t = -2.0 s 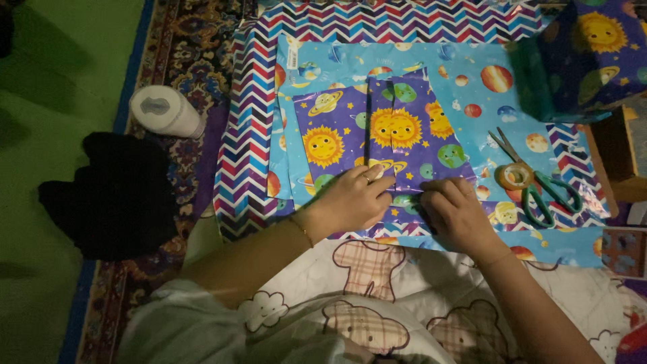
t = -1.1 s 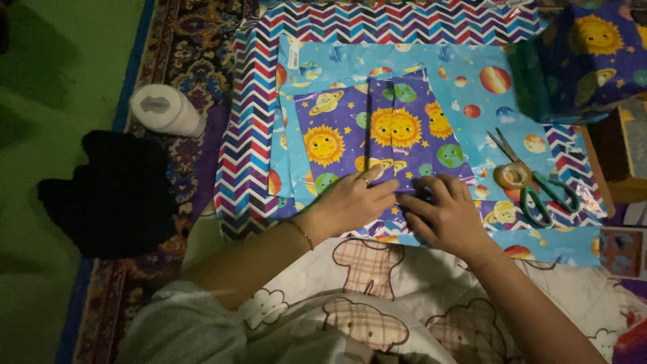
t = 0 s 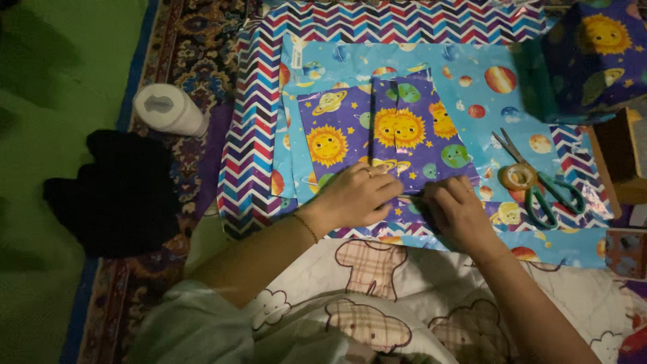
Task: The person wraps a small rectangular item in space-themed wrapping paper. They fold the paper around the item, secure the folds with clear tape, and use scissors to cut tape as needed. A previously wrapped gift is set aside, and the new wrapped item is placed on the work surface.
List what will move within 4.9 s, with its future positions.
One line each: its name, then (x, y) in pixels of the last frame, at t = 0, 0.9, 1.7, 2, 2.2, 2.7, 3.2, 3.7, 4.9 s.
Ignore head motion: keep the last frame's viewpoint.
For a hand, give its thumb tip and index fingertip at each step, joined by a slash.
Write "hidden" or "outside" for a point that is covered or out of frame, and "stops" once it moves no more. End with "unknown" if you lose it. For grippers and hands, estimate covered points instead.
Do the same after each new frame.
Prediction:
roll of clear tape: (519, 177) (519, 177) (504, 177) (434, 191) (419, 199) (433, 220) (436, 236) (440, 243) (448, 249)
left hand: (389, 204)/(395, 191) (390, 199)/(409, 195) (387, 201)/(413, 194) (394, 203)/(400, 193) (399, 203)/(402, 190) (425, 227)/(423, 228) (426, 251)/(415, 247) (423, 247)/(423, 257) (427, 246)/(422, 262)
right hand: (428, 203)/(427, 195) (426, 199)/(422, 191) (504, 187)/(500, 169) (448, 197)/(445, 181) (434, 206)/(430, 187) (439, 230)/(445, 203) (442, 246)/(456, 207) (447, 248)/(459, 211) (444, 253)/(443, 237)

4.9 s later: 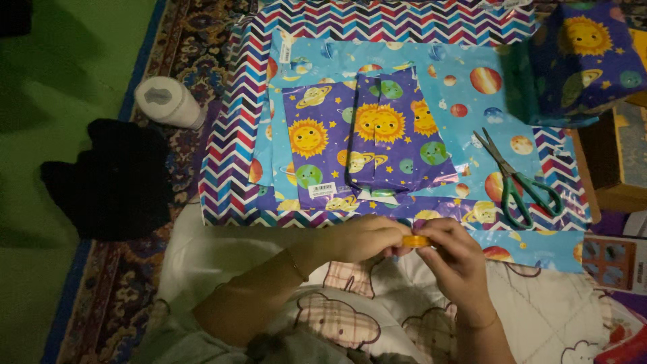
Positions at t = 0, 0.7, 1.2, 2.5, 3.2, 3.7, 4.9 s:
roll of clear tape: (416, 242) (407, 253) (421, 263) (406, 262) (404, 266) (405, 255) (401, 253)
left hand: (402, 240)/(397, 256) (395, 258)/(380, 267) (413, 269)/(406, 277) (394, 266)/(377, 277) (388, 276)/(375, 274) (393, 271)/(398, 270) (398, 270)/(400, 270)
right hand: (419, 248)/(419, 232) (417, 258)/(413, 243) (418, 270)/(420, 260) (408, 269)/(411, 253) (404, 273)/(408, 257) (412, 263)/(415, 245) (423, 263)/(418, 252)

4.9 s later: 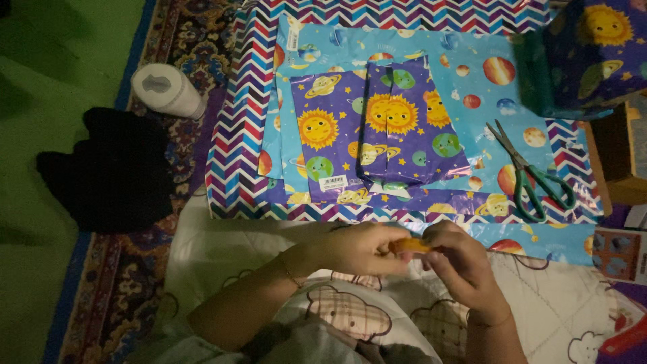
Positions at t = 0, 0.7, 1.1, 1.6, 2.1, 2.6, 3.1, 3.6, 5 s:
roll of clear tape: (410, 247) (419, 254) (417, 250) (420, 253) (412, 257) (400, 271) (404, 273) (396, 262) hidden
left hand: (406, 264)/(407, 264) (416, 267)/(418, 273) (415, 264)/(410, 273) (416, 265)/(412, 274) (408, 261)/(405, 272) (397, 275)/(390, 285) (395, 271)/(377, 278) (387, 258)/(370, 266) (398, 240)/(407, 221)
right hand: (430, 256)/(425, 245) (425, 260)/(431, 248) (424, 255)/(437, 258) (427, 255)/(433, 249) (435, 258)/(429, 247) (419, 271)/(416, 261) (427, 274)/(427, 267) (418, 265)/(412, 249) (427, 222)/(428, 222)

